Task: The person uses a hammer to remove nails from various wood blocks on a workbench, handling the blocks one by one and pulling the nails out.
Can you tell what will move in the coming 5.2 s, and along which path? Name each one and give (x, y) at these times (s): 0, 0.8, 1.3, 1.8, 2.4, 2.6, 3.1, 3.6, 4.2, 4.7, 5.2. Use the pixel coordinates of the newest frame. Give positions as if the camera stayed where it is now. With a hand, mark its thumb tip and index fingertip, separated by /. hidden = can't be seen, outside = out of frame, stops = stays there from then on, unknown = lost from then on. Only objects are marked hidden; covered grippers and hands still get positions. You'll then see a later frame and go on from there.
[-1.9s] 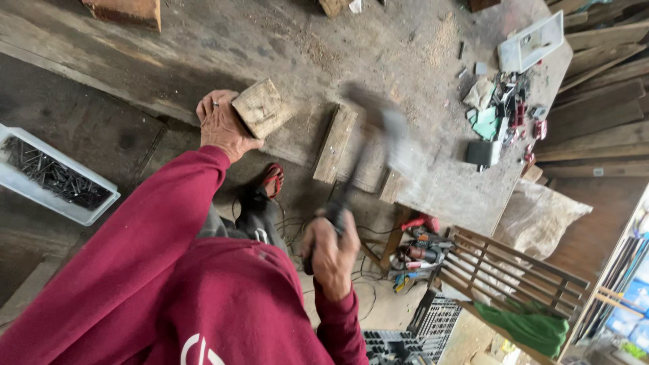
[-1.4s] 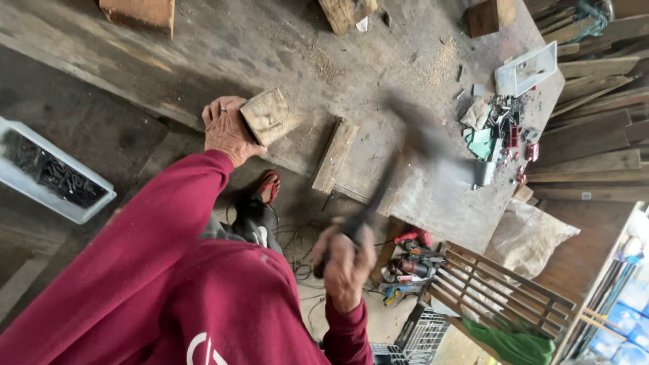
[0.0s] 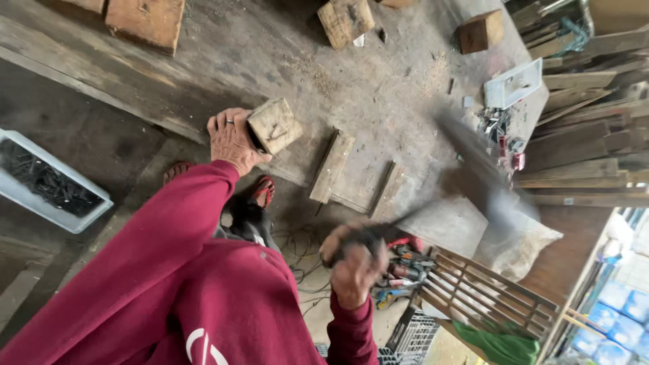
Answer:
claw hammer: (436, 203) (294, 176) (319, 155) (344, 131) (298, 70) (287, 69) (290, 60) (281, 66) (297, 43) (326, 90) (327, 167)
pale weathered wood block: (274, 126) (272, 125) (263, 105) outside outside outside outside outside outside hidden hidden
dark gray-brown wood block: hidden hidden hidden outside outside outside outside outside outside (246, 93) (233, 182)
left hand: (271, 155)/(250, 111) (271, 156)/(247, 111) (278, 135)/(249, 87) outside outside outside outside outside outside (282, 106)/(233, 75) (264, 195)/(213, 177)
right hand: (351, 237)/(342, 230) (285, 214)/(287, 217) (314, 197)/(311, 203) (349, 169)/(347, 171) (286, 105)/(286, 110) (277, 96)/(282, 103) (278, 78)/(283, 87) (271, 80)/(279, 91) (287, 74)/(289, 83) (321, 137)/(323, 141) (331, 204)/(331, 209)

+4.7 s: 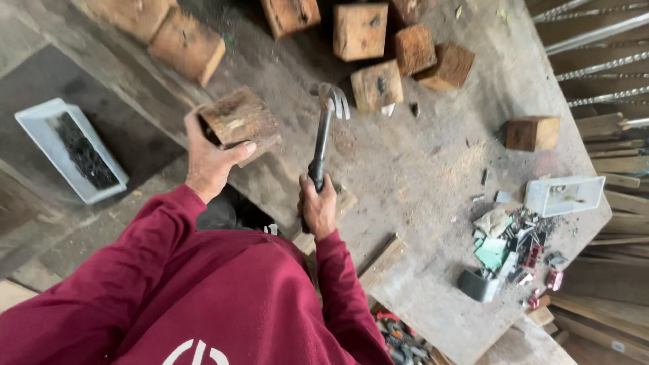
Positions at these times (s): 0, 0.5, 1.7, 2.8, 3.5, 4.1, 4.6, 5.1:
claw hammer: (322, 137) (312, 209) (428, 312) (377, 277) (376, 200) (315, 204) (326, 206) (331, 199)
dark gray-brown wood block: (240, 124) (219, 198) (283, 158) (289, 159) (294, 153) (291, 154) (256, 152) (246, 141)
left hand: (250, 144)/(218, 108) (237, 218)/(190, 189) (275, 189)/(263, 146) (283, 186)/(266, 144) (289, 184)/(273, 139) (286, 179)/(273, 132) (220, 129)/(265, 159) (231, 172)/(224, 103)
right hand: (304, 179)/(308, 183) (303, 246)/(305, 251) (339, 316)/(344, 284) (323, 252)/(320, 239) (342, 252)/(334, 255) (296, 238)/(300, 235) (301, 240)/(307, 242) (292, 240)/(296, 236)

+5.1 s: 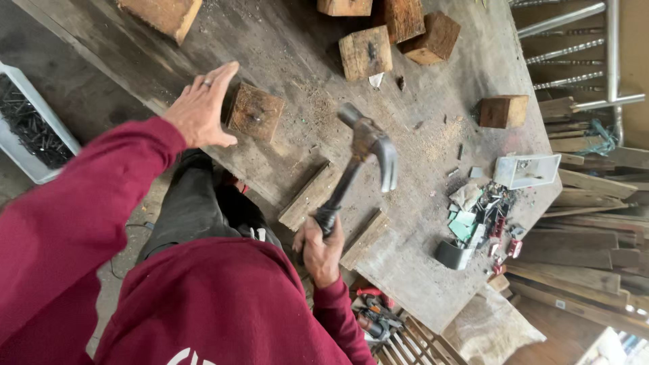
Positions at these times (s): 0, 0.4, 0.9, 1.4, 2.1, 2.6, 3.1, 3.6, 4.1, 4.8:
claw hammer: (350, 174) (432, 195) (464, 191) (433, 182) (284, 169) (293, 158) (293, 154) (304, 189) (309, 208) (304, 187)
dark gray-brown wood block: (255, 113) (254, 113) (248, 110) (248, 110) (255, 110) (251, 109) (249, 102) (189, 104) (267, 167) (269, 163)
left hand: (236, 146)/(231, 68) (249, 146)/(236, 83) (244, 137)/(227, 70) (240, 141)/(229, 81) (247, 147)/(229, 87) (246, 147)/(227, 89) (241, 135)/(225, 80) (208, 139)/(164, 96) (267, 191)/(240, 145) (263, 192)/(244, 151)
right hand: (310, 217)/(313, 214) (366, 234)/(349, 208) (360, 243)/(361, 207) (342, 225)/(342, 210) (286, 203)/(292, 203) (279, 198)/(285, 208) (288, 192)/(294, 193) (298, 227)/(302, 225) (301, 246)/(305, 245) (296, 228)/(299, 226)

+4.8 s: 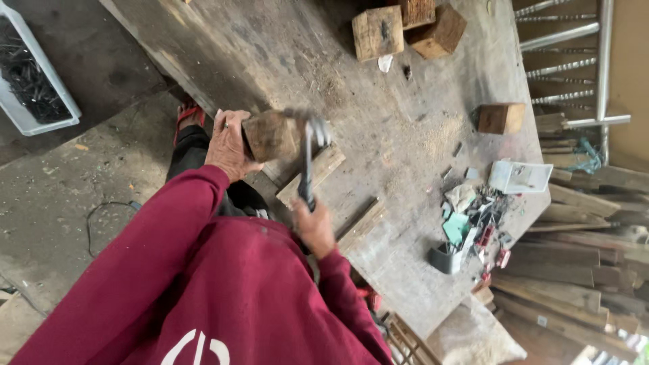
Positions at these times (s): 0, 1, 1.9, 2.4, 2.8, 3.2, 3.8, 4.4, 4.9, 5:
claw hammer: (306, 160) (312, 124) (328, 25) (312, 82) (318, 102) (328, 120) (328, 133) (313, 129) (317, 118) (393, 130)
dark gray-brown wood block: (271, 136) outside outside outside outside hidden hidden hidden hidden hidden
orange-tan wood block: outside outside outside outside outside (217, 84) (243, 120) (255, 123) (257, 123) (258, 130)
left hand: (262, 165)/(247, 116) outside outside outside outside (237, 113)/(197, 62) (255, 144)/(214, 96) (256, 151)/(218, 104) stops
right hand: (294, 201)/(297, 201) (295, 153)/(294, 166) (308, 38)/(305, 53) (287, 104)/(286, 116) (298, 131)/(297, 138) (309, 159)/(310, 169) (308, 173)/(311, 179) (313, 177)/(315, 183) (318, 178)/(319, 184) (342, 187)/(337, 175)

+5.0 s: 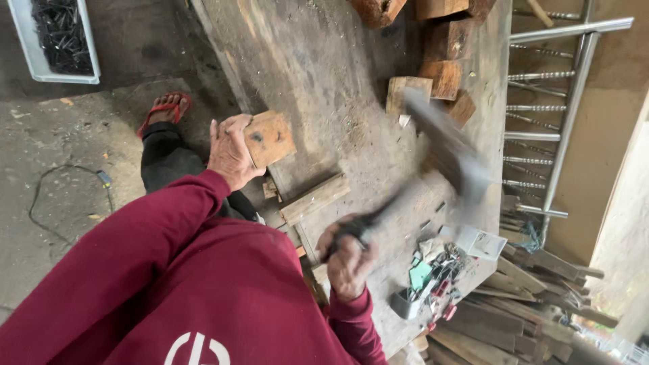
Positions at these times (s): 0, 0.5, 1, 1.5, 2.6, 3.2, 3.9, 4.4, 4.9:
claw hammer: (406, 193) (353, 197) (312, 170) (299, 170) (312, 170) (297, 186) (298, 167) (303, 147) (297, 139)
orange-tan wood block: (269, 139) (269, 137) (270, 136) (259, 132) (273, 134) (267, 131) (281, 77) (277, 60) (277, 60)
left hand: (266, 166)/(249, 115) (268, 163)/(249, 117) (271, 169)/(245, 116) (270, 151)/(251, 121) (268, 168)/(253, 120) (267, 159)/(247, 109) (253, 77)/(261, 108) (235, 62)/(301, 28) (246, 79)/(277, 9)
right hand: (349, 228)/(344, 214) (323, 239)/(324, 231) (307, 211)/(311, 218) (303, 212)/(311, 214) (310, 222)/(313, 228) (287, 216)/(294, 215) (267, 192)/(266, 198) (253, 172)/(255, 174) (254, 169)/(251, 176)

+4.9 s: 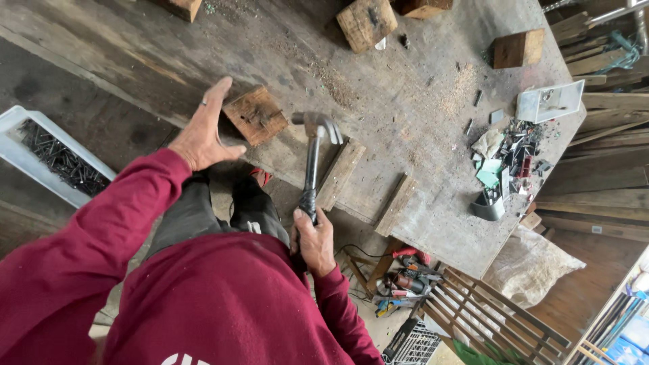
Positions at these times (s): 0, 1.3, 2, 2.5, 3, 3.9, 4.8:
claw hammer: (312, 162) (347, 177) (333, 170) (335, 166) (339, 169) (310, 178) (423, 217)
orange-tan wood block: (255, 116) (265, 124) (266, 125) (266, 125) (264, 126) (264, 144) (259, 144)
left hand: (245, 149)/(227, 77) (262, 161)/(260, 91) (254, 143)/(254, 94) (254, 143)/(253, 91) (253, 142)/(252, 92) (233, 151)/(241, 114) (246, 172)/(238, 119)
right hand: (297, 210)/(299, 214) (329, 216)/(329, 213) (315, 212)/(320, 211) (315, 205)/(321, 204) (313, 206)/(315, 206) (307, 218)/(308, 223) (350, 244)/(340, 231)

